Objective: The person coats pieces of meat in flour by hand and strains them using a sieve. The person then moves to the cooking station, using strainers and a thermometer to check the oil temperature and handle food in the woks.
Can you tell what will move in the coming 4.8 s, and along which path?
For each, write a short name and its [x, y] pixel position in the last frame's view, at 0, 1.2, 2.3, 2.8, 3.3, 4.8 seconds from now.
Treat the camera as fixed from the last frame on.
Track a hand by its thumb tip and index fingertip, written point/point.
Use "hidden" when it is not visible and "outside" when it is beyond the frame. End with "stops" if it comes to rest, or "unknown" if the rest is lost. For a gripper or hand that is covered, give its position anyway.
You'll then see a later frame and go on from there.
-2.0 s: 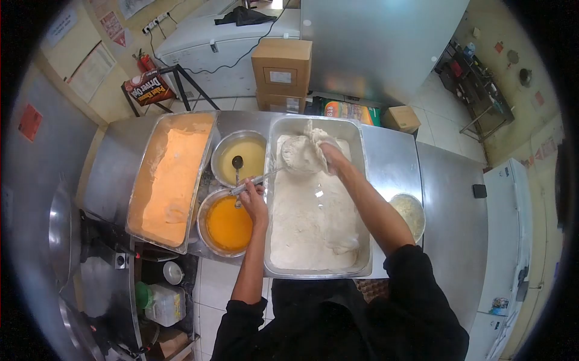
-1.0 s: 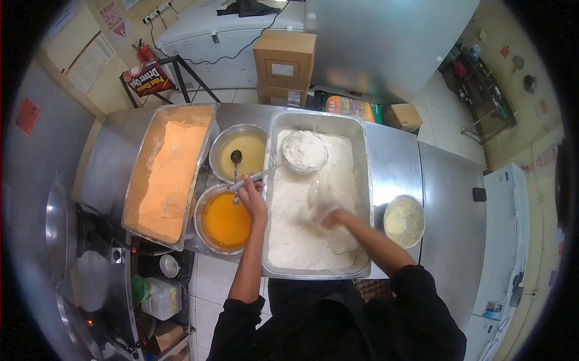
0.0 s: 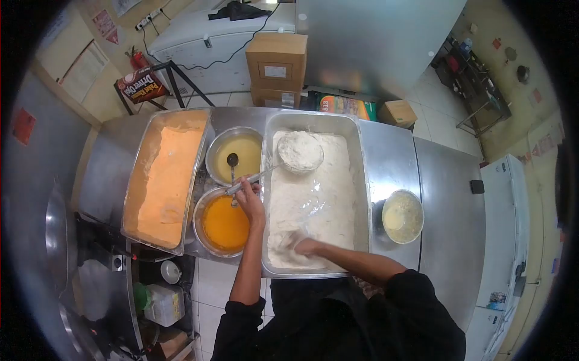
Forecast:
wire sieve with floured meat pieces: [293, 155] [305, 161] [312, 166] [317, 185] [318, 188] [337, 205]
flour-covered clear plastic glove: [296, 242] [328, 207] [326, 200] [338, 228] [328, 230] [341, 239]
left hand: [243, 179]/[251, 178] [296, 205]/[292, 196] [233, 306]/[231, 300] [273, 350]/[270, 350] [223, 331]/[222, 329] [263, 335]/[261, 332]
right hand: [288, 249]/[284, 238] [320, 207]/[311, 202] [318, 200]/[314, 203] [330, 219]/[325, 220] [317, 218]/[312, 216] [343, 220]/[338, 237]

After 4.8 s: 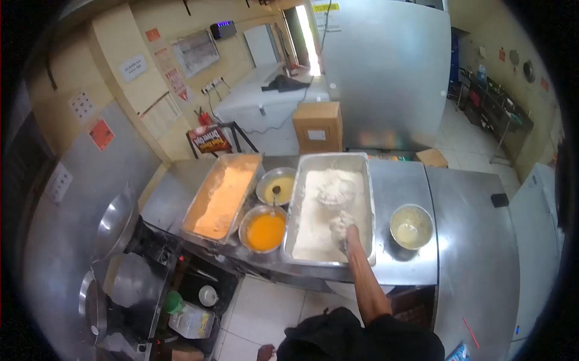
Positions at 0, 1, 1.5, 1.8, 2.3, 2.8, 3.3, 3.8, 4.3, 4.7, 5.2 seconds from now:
wire sieve with floured meat pieces: [336, 198] [338, 197] [337, 190] [338, 188] [336, 186] [339, 187] [346, 180] [342, 186] [338, 187] [337, 188] [333, 182]
flour-covered clear plastic glove: [342, 226] [341, 224] [342, 224] [345, 220] [345, 223] [350, 228] [354, 217] [351, 222] [346, 222] stops
right hand: [342, 211]/[339, 222] [344, 214]/[344, 223] [343, 210]/[344, 220] [344, 199]/[344, 212] [347, 208]/[349, 220] [349, 214]/[349, 223] [356, 205]/[354, 217] [352, 209]/[352, 221] [345, 204]/[343, 216] [345, 206]/[344, 217] [351, 209]/[350, 220]

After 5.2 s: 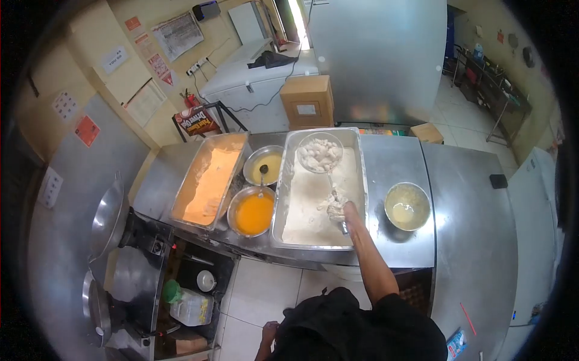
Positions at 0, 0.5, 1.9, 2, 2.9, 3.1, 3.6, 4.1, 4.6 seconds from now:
wire sieve with floured meat pieces: [321, 160] [318, 184] stops
flour-covered clear plastic glove: [337, 207] [337, 218] [316, 145] [316, 140] [313, 148] [310, 155] [336, 139] [344, 144] [348, 149]
left hand: [277, 325]/[279, 323] [280, 328]/[280, 328] [259, 265]/[261, 265] [261, 264]/[263, 266] [266, 263]/[264, 261] [263, 263]/[264, 263] [267, 270]/[266, 270] [261, 260]/[262, 262] [262, 260]/[264, 260]
right hand: [341, 189]/[340, 202] [333, 210]/[330, 215] [312, 147]/[313, 145] [311, 144]/[313, 142] [307, 153]/[309, 151] [305, 158]/[307, 156] [331, 147]/[332, 145] [340, 152]/[340, 146] [343, 154]/[346, 148]

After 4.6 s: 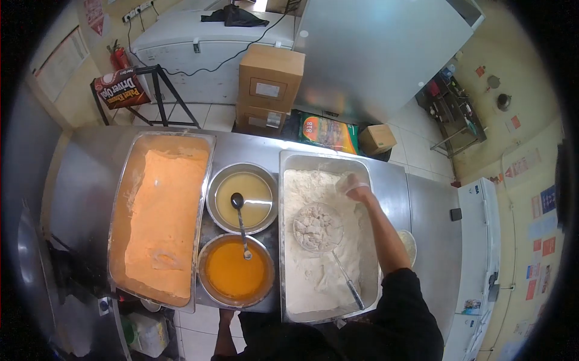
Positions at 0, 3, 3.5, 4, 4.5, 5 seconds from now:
flour-covered clear plastic glove: [350, 184] [334, 190] [319, 192] [340, 179] [313, 185] [359, 189]
right hand: [344, 190]/[347, 180] [332, 193]/[331, 188] [307, 196]/[312, 192] [330, 179]/[331, 174] [304, 184]/[308, 185] [347, 193]/[348, 186]

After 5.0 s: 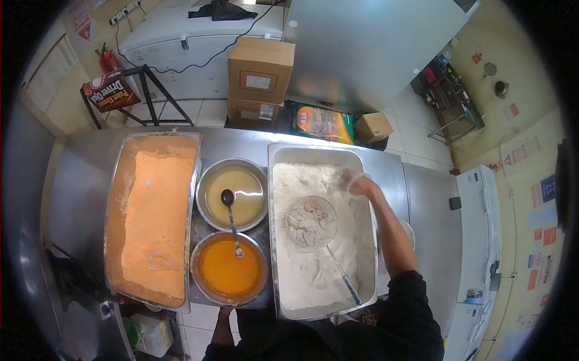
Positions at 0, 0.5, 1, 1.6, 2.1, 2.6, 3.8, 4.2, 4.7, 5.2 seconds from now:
flour-covered clear plastic glove: [352, 180] [321, 178] [347, 186] [290, 180] [327, 180] [304, 180] [357, 196] [338, 288] [317, 291] [326, 308]
left hand: [239, 298]/[233, 293] [238, 297]/[232, 291] [239, 299]/[234, 293] [236, 297]/[232, 293] [238, 298]/[235, 293] [238, 300]/[235, 295] [246, 339]/[247, 336] [352, 315]/[341, 309] [309, 300]/[304, 297] [312, 301]/[307, 289]
right hand: [340, 185]/[341, 178] [313, 183]/[315, 179] [340, 194]/[340, 187] [284, 184]/[285, 180] [322, 186]/[323, 184] [301, 181]/[303, 182] [353, 199]/[346, 191] [327, 281]/[321, 266] [306, 297]/[297, 291] [339, 327]/[333, 311]

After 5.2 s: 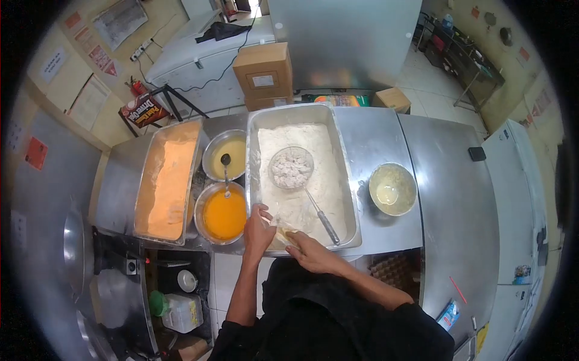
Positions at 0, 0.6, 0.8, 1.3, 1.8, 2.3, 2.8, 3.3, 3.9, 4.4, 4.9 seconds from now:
wire sieve with floured meat pieces: [295, 172] [295, 172] [295, 173] [281, 187] [263, 235] hidden hidden hidden hidden hidden hidden
flour-covered clear plastic glove: [281, 230] [270, 226] [268, 228] hidden hidden hidden [168, 317] outside outside outside outside
left hand: [272, 225]/[264, 210] [261, 222]/[257, 202] [258, 226]/[255, 205] [252, 223]/[240, 203] [274, 241]/[253, 224] [256, 352]/[251, 347] outside outside outside outside outside
right hand: [289, 249]/[288, 233] [322, 241]/[319, 228] [301, 226]/[301, 221] [292, 219]/[293, 216] [258, 254]/[270, 243] [246, 253]/[263, 242] [159, 314]/[156, 309] outside outside outside outside

